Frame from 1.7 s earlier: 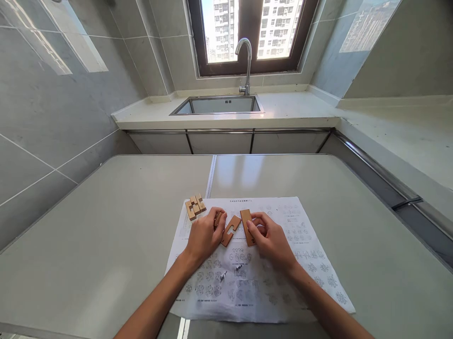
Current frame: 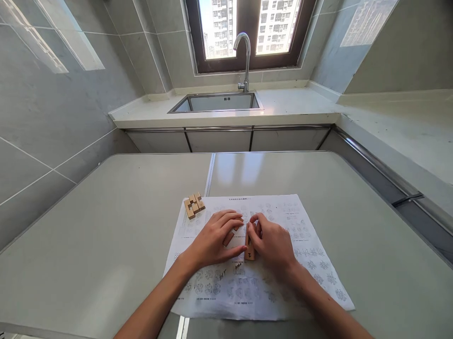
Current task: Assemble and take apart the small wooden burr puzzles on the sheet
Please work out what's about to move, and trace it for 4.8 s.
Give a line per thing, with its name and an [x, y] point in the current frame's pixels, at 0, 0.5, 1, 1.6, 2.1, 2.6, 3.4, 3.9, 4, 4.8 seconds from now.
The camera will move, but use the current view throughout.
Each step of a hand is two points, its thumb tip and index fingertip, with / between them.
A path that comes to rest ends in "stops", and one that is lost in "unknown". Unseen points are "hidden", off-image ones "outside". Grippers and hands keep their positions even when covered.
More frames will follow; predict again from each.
flat brown wooden slat with closed slot: [250, 244] [249, 244] [235, 238] [229, 226] [225, 217] [220, 219] [212, 221] stops
flat brown notched wooden slat marked 1: hidden hidden hidden hidden [210, 204] [201, 207] stops
left hand: [246, 248]/[247, 228] [249, 259]/[251, 229] [242, 246]/[249, 226] [231, 229]/[239, 218] [224, 225]/[232, 212] [218, 226]/[231, 211] [240, 253]/[257, 223] [240, 245]/[257, 223] stops
right hand: [250, 225]/[251, 229] [249, 224]/[250, 227] [246, 228]/[241, 224] [244, 230]/[239, 224] [245, 231]/[239, 225] [245, 231]/[239, 226] [246, 233]/[250, 243] stops

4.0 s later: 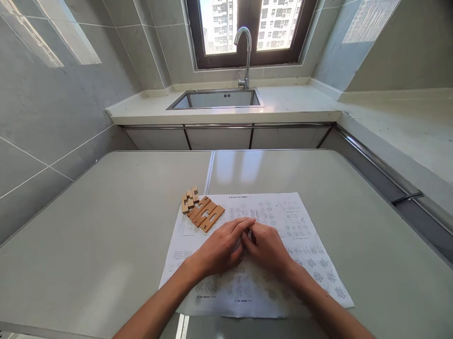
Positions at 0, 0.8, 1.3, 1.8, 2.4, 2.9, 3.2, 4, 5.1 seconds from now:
light notched wooden block: [195, 195] [195, 195] [195, 195] [195, 195] [195, 195] [195, 195] [195, 195] [195, 192] [175, 198]
right hand: [246, 231]/[247, 241] [246, 231]/[247, 241] [245, 231]/[247, 242] [245, 232]/[248, 242] [245, 232]/[247, 241] [246, 232]/[247, 241] [246, 232]/[247, 241] [243, 231]/[238, 236] [242, 231]/[238, 236]

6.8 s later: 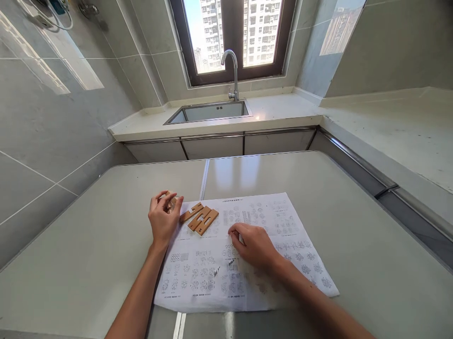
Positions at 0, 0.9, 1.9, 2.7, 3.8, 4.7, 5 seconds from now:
light notched wooden block: [173, 202] [237, 238] [237, 238] [241, 234] [241, 230] [239, 215] [238, 217]
light notched wooden block: [168, 205] hidden [224, 237] [231, 242] stops
light notched wooden block: hidden hidden [214, 233] [219, 234] [219, 237] [221, 226] [222, 225]
left hand: [180, 198]/[177, 195] [243, 253]/[246, 241] [229, 251]/[223, 230] [230, 258]/[227, 227] [227, 264]/[228, 233] [231, 246]/[226, 220] [232, 242]/[226, 219]
right hand: [234, 234]/[231, 239] [242, 216]/[241, 218] [235, 226]/[237, 231] [239, 222]/[240, 226] [241, 219]/[239, 224] [246, 204]/[246, 215] [245, 205]/[245, 216]

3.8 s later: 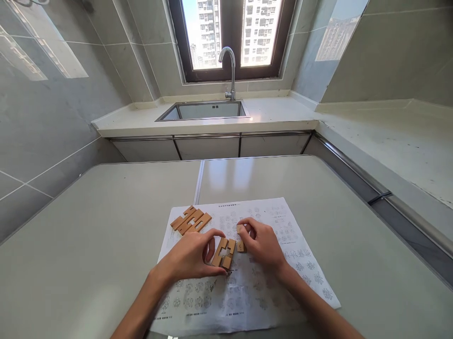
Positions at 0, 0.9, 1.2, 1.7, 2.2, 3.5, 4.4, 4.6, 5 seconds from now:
light notched wooden block: [241, 239] [240, 224] [239, 226] [240, 225] [240, 226] [223, 233] [216, 223] [209, 218] [212, 219]
light notched wooden block: [229, 254] [230, 254] [230, 254] [231, 253] [221, 236] [223, 240] [218, 226] [212, 220] [215, 221]
light notched wooden block: [219, 251] [222, 238] [222, 237] [222, 247] [222, 247] [222, 247] [220, 242] [220, 241] [224, 237]
left hand: [225, 277]/[226, 242] [229, 257]/[224, 228] [230, 252]/[223, 226] [235, 278]/[235, 240] [232, 253]/[217, 228] [236, 260]/[222, 229] [229, 242]/[218, 219] [222, 230]/[210, 212] [226, 234]/[214, 213]
right hand: [240, 227]/[237, 232] [246, 212]/[246, 223] [246, 213]/[245, 224] [246, 212]/[245, 223] [246, 213]/[244, 223] [233, 236]/[231, 233] [230, 238]/[229, 231] [224, 254]/[222, 241] [226, 248]/[224, 241]

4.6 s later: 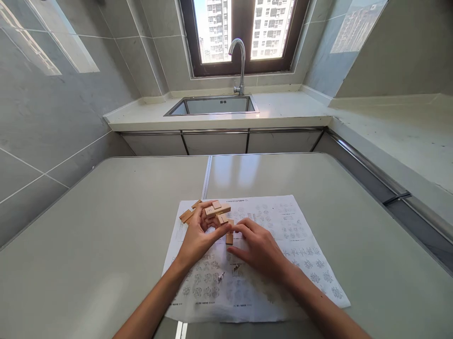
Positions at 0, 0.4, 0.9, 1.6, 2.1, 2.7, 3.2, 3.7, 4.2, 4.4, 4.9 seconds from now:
light notched wooden block: [218, 211] [221, 212] [219, 210] [227, 216] [228, 217] [231, 223] [230, 225] [228, 224] [234, 229] [244, 211] [283, 199]
light notched wooden block: [220, 213] [224, 215] [222, 214] [230, 223] [229, 224] [233, 230] [234, 233] [235, 228] [237, 230] [247, 213] [281, 200]
light notched wooden block: [229, 234] [234, 230] [243, 228] [245, 228] [242, 224] [239, 228] [239, 231] [239, 223] [238, 229] [248, 211] [282, 201]
left hand: [231, 223]/[218, 205] [235, 227]/[222, 206] [233, 226]/[220, 205] [239, 235]/[228, 210] [239, 235]/[230, 211] [234, 240]/[235, 216] [237, 242]/[236, 218] [244, 245]/[237, 214] [244, 248]/[240, 214] [241, 239]/[232, 206] [229, 224]/[229, 215]
right hand: [231, 247]/[230, 234] [233, 241]/[232, 234] [240, 232]/[237, 225] [238, 228]/[235, 227] [242, 229]/[236, 214] [242, 230]/[237, 225] [241, 235]/[235, 231] [247, 224]/[242, 216] [244, 225]/[251, 242] [256, 210]/[258, 229] [281, 198]/[279, 203]

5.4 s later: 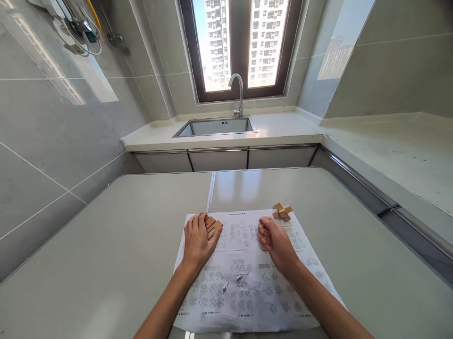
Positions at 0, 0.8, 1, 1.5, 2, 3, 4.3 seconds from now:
flat brown wooden slat with closed slot: [214, 227] [233, 273] [233, 273] [243, 277] [254, 254] [251, 256] [242, 256]
flat brown notched wooden slat: [209, 222] [230, 251] stops
flat brown notched wooden slat marked 1: [207, 233] [220, 252] [219, 252] [227, 238] [224, 232] [229, 248] [227, 251]
left hand: [218, 227]/[209, 214] [213, 243]/[212, 241] [216, 254]/[208, 252] [225, 239]/[219, 246] [217, 233]/[220, 245] [229, 253]/[228, 261] [228, 253]/[225, 259]
right hand: [260, 217]/[263, 226] [239, 253]/[240, 255] [243, 280]/[237, 267] [248, 284]/[246, 287] [260, 264]/[250, 264] [252, 271]/[251, 246] [246, 276]/[244, 246]

